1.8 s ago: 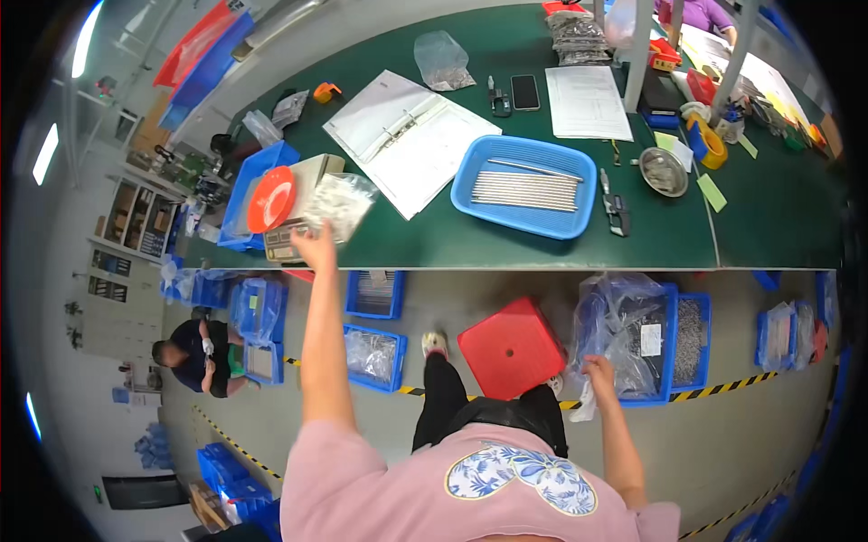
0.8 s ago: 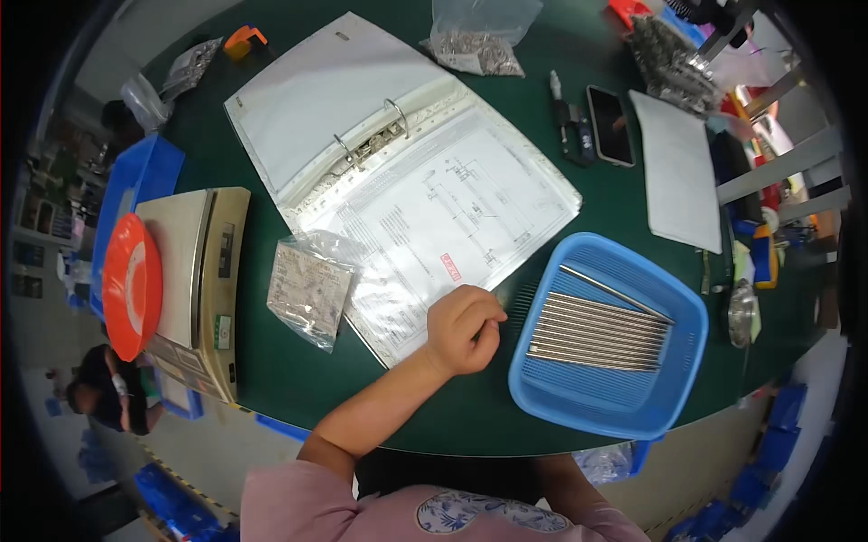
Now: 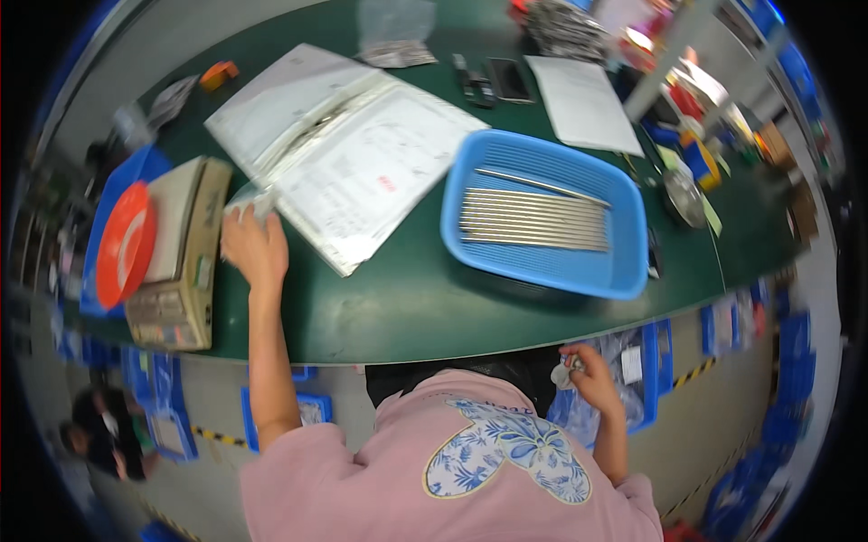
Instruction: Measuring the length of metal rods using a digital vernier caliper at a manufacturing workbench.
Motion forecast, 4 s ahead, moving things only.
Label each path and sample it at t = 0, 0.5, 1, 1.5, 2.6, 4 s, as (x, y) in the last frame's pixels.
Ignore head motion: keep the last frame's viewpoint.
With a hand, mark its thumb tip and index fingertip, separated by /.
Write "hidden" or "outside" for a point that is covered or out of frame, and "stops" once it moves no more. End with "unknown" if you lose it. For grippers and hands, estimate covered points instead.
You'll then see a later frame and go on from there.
left hand: (279, 216)/(264, 208) (553, 241)/(546, 204) (432, 190)/(442, 198) (422, 212)/(418, 200) (491, 166)/(497, 164) (574, 165)/(590, 150)
right hand: (575, 372)/(566, 352) (587, 199)/(596, 179) (537, 200)/(542, 175) outside (589, 154)/(565, 146) (557, 215)/(566, 203)

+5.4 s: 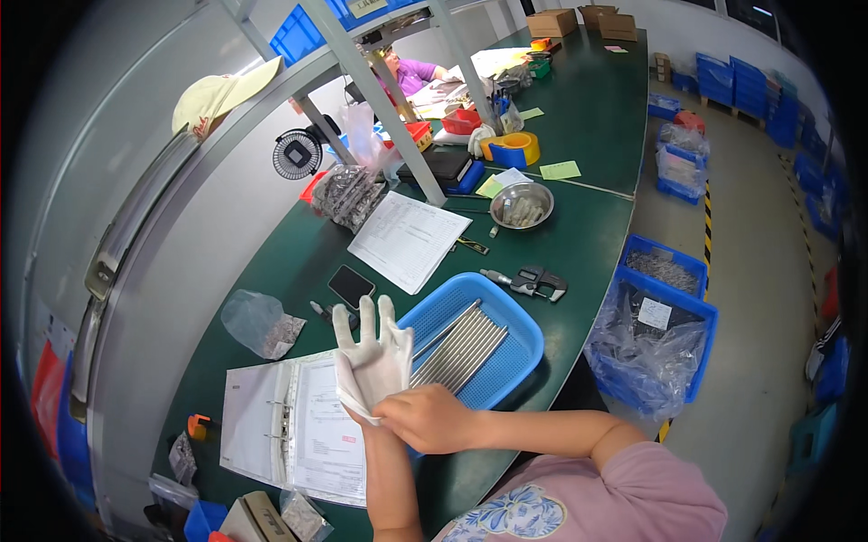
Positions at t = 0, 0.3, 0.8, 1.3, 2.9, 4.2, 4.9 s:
long digital vernier caliper: (471, 245) (471, 245) (471, 245) (471, 245) (471, 245) (471, 245) (454, 240)
left hand: (339, 363)/(348, 307) (391, 303)/(418, 290) (488, 219)/(474, 187) (405, 247)/(449, 227) (326, 425)/(347, 433) (366, 407)/(395, 413) (370, 411)/(396, 418)
right hand: (388, 423)/(383, 415) (431, 374)/(432, 366) (501, 302)/(523, 290) (470, 352)/(491, 319) (451, 212)/(455, 220) (457, 205)/(460, 210) (464, 225)/(468, 211)

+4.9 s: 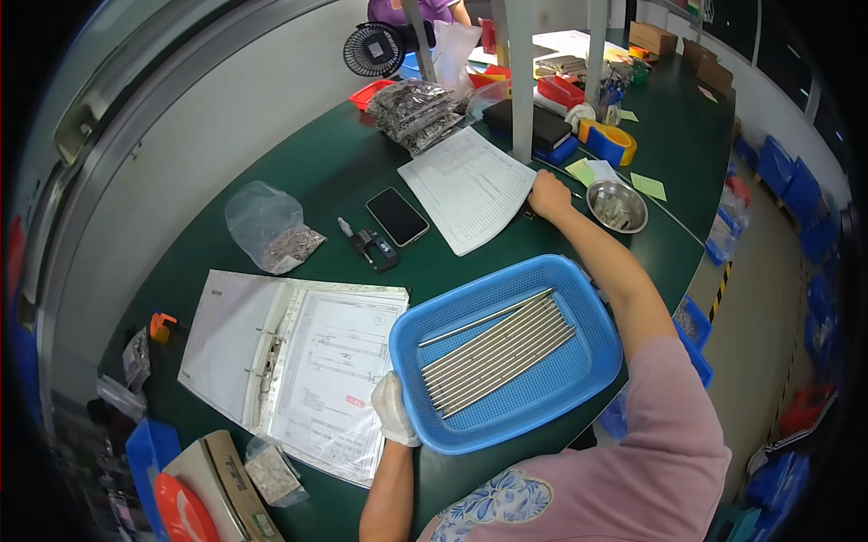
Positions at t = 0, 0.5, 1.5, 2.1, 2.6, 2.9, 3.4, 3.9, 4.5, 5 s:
long digital vernier caliper: (530, 207) (532, 109) (544, 389) (552, 378) (641, 339) (677, 317) (675, 320) (637, 315) (624, 324) (604, 333)
steel rod: (488, 317) (488, 317) (488, 317) (488, 317) (488, 317) (478, 312) (485, 268) (428, 352) (441, 377) (451, 397)
left hand: (385, 374)/(411, 386) (394, 363)/(408, 377) (461, 418)/(462, 395) (443, 420)/(470, 385) (484, 371)/(480, 345) (526, 301)/(524, 295) (477, 283)/(477, 276) (415, 339)/(409, 332) (403, 369)/(405, 357) (381, 387)/(419, 404)
right hand: (532, 193)/(540, 181) (582, 145)/(588, 134) (522, 413)/(567, 374) (532, 409)/(575, 367) (620, 357)/(662, 339) (649, 332)/(692, 320) (637, 348)/(689, 318) (605, 346)/(665, 313) (588, 360)/(647, 316) (571, 367)/(623, 330)

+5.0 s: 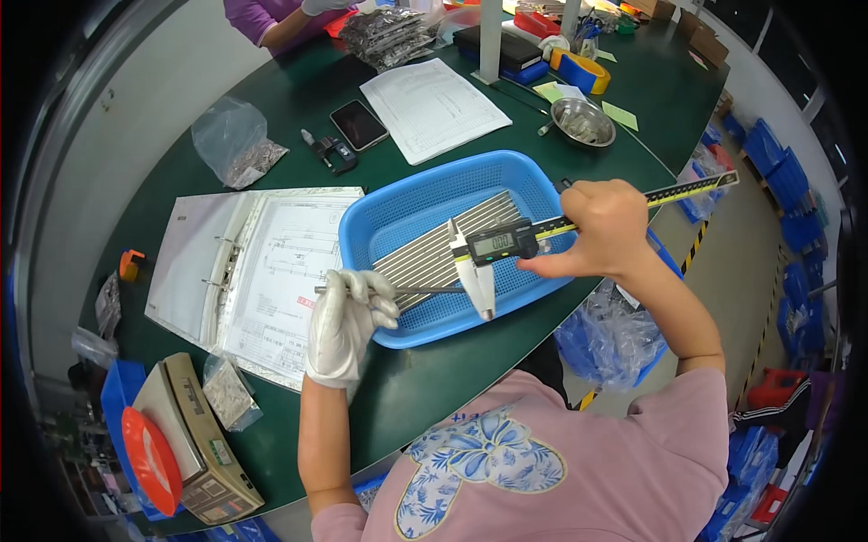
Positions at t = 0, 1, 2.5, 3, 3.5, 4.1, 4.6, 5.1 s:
long digital vernier caliper: (563, 225) (449, 288) (429, 247) (407, 267) (407, 286) (433, 266) stops
steel rod: (400, 290) (371, 349) (368, 371) (380, 364) (373, 351) (390, 324) (399, 323) (398, 326)
left hand: (325, 272)/(364, 292) (284, 361)/(317, 376) (295, 369)/(313, 360) (299, 368)/(288, 350) (295, 358)/(286, 337) (310, 324)/(304, 301) (314, 318)/(311, 297) (317, 326)/(310, 303)
right hand: (527, 260)/(584, 224) (567, 267)/(559, 228) (584, 308)/(582, 285) (566, 318)/(560, 288) (561, 321)/(555, 292) (581, 320)/(575, 291) (584, 317)/(576, 287) (586, 318)/(589, 289)

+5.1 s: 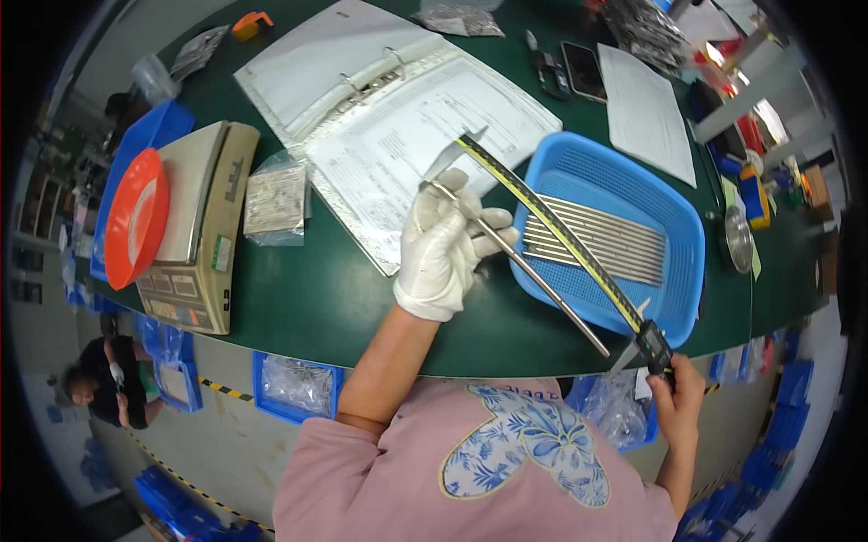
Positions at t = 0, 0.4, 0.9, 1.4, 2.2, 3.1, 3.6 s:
long digital vernier caliper: (567, 240) (559, 256) (561, 265) (562, 266) (563, 268) (537, 268) (541, 270)
steel rod: (522, 264) (514, 276) (505, 283) (502, 282) (484, 280) (493, 293) (472, 290)
left hand: (460, 206)/(459, 178) (437, 207)/(440, 175) (436, 211)/(436, 177) (435, 212)/(436, 179) (412, 210)/(423, 180) (415, 234)/(418, 206) (395, 228)/(399, 196)
right hand: (646, 377)/(663, 357) (640, 373)/(659, 351) (633, 368)/(656, 356) (638, 368)/(656, 358) (623, 357)/(652, 355) (623, 360)/(653, 354) (616, 354)/(645, 347)

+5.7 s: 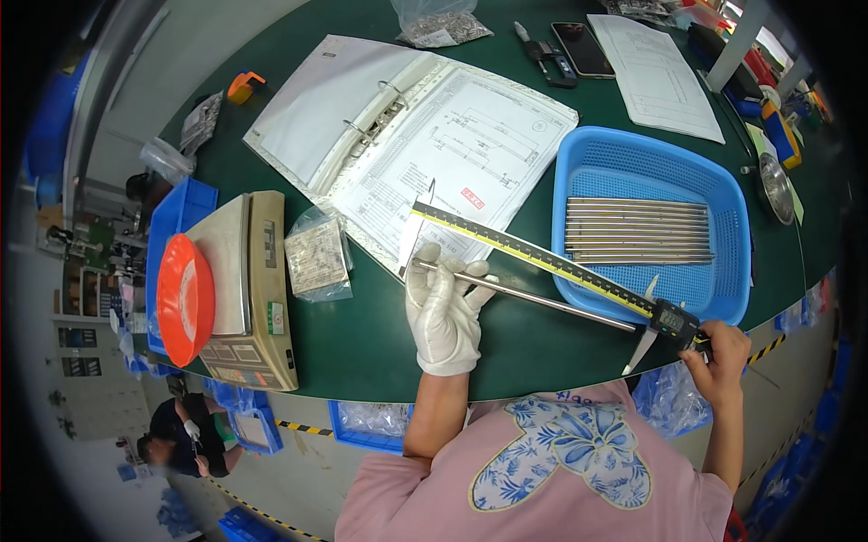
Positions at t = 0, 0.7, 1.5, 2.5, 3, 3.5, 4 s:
long digital vernier caliper: hidden (578, 241) (789, 263) (784, 227) (684, 183) (593, 205) (588, 208)
steel rod: (529, 297) (518, 279) (631, 158) hidden hidden hidden hidden
steel rod: hidden hidden hidden hidden (507, 212) (534, 249) (530, 256)
left hand: (439, 270)/(433, 246) (427, 270)/(419, 253) (592, 131)/(580, 128) (697, 258)/(693, 248) (425, 174)/(432, 162) (455, 207)/(451, 189) (451, 207)/(453, 188)

